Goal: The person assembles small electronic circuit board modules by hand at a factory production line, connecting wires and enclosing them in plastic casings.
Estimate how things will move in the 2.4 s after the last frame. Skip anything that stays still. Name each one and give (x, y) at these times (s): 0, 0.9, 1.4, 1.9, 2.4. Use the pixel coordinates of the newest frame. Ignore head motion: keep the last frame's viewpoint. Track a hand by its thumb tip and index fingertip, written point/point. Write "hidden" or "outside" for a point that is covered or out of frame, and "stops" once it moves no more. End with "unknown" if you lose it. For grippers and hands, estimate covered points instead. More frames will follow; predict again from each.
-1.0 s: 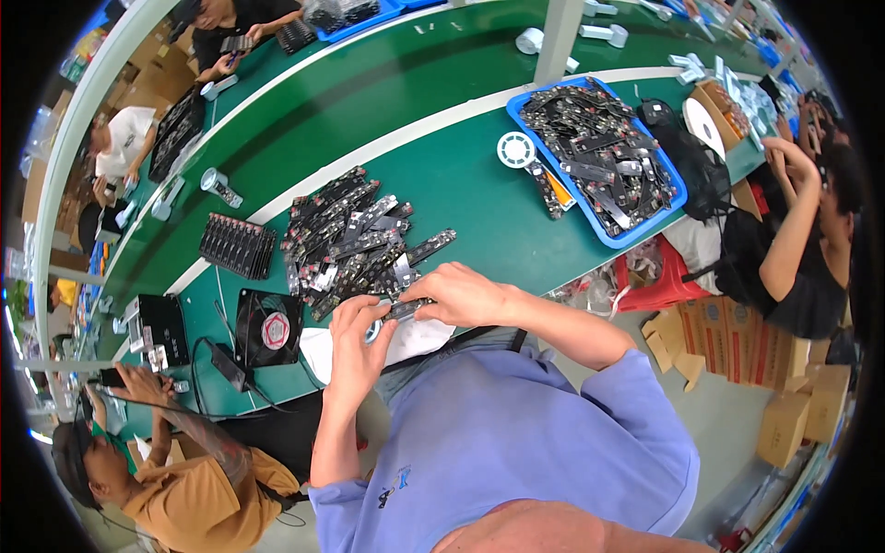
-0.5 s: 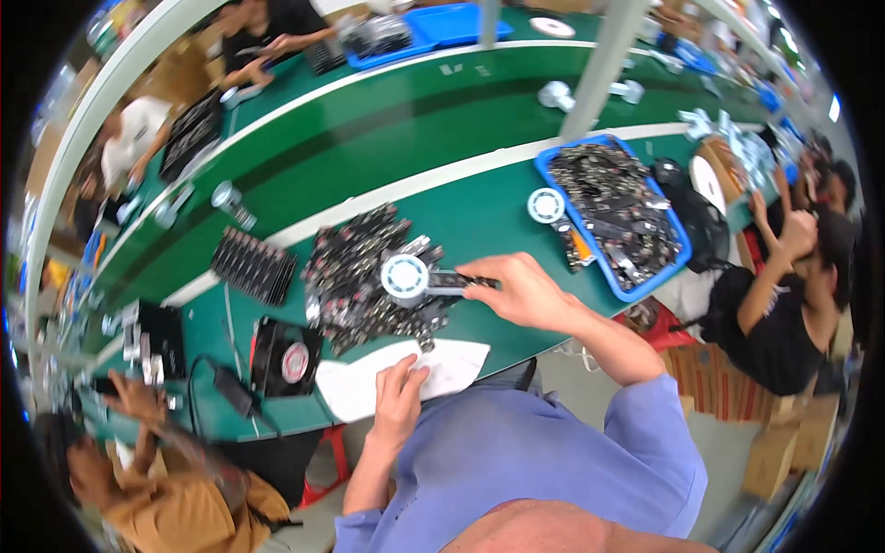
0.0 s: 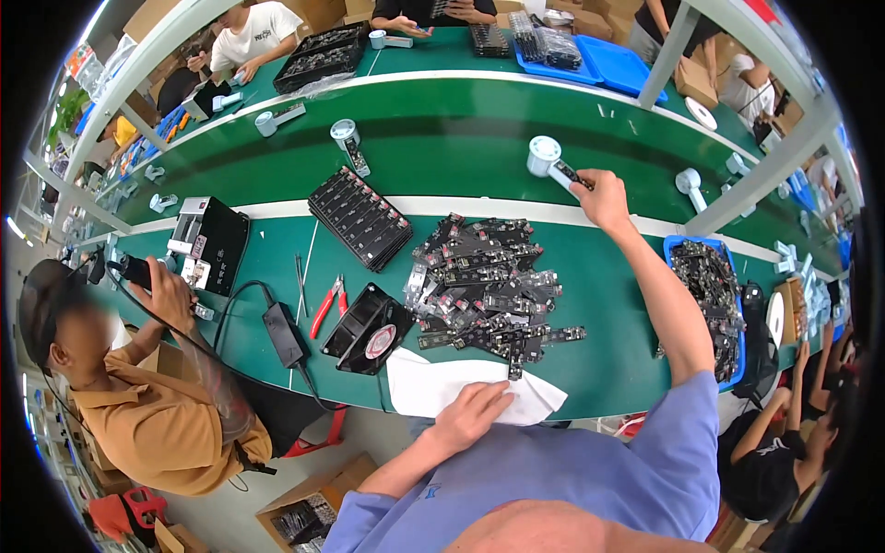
light blue mini fan casing with circuit board: (555, 163) (537, 148) stops
light blue mini fan casing with wires: (690, 187) (679, 180) (673, 180) (612, 198) (508, 394)
left hand: (488, 406)/(507, 391) (486, 402)/(497, 396) (483, 396)/(496, 390) (492, 394)/(500, 380) (492, 402)/(479, 361)
right hand: (574, 187)/(577, 173) (661, 195)/(679, 187) (669, 196)/(683, 185) (621, 222)/(624, 197) (531, 394)/(528, 374)

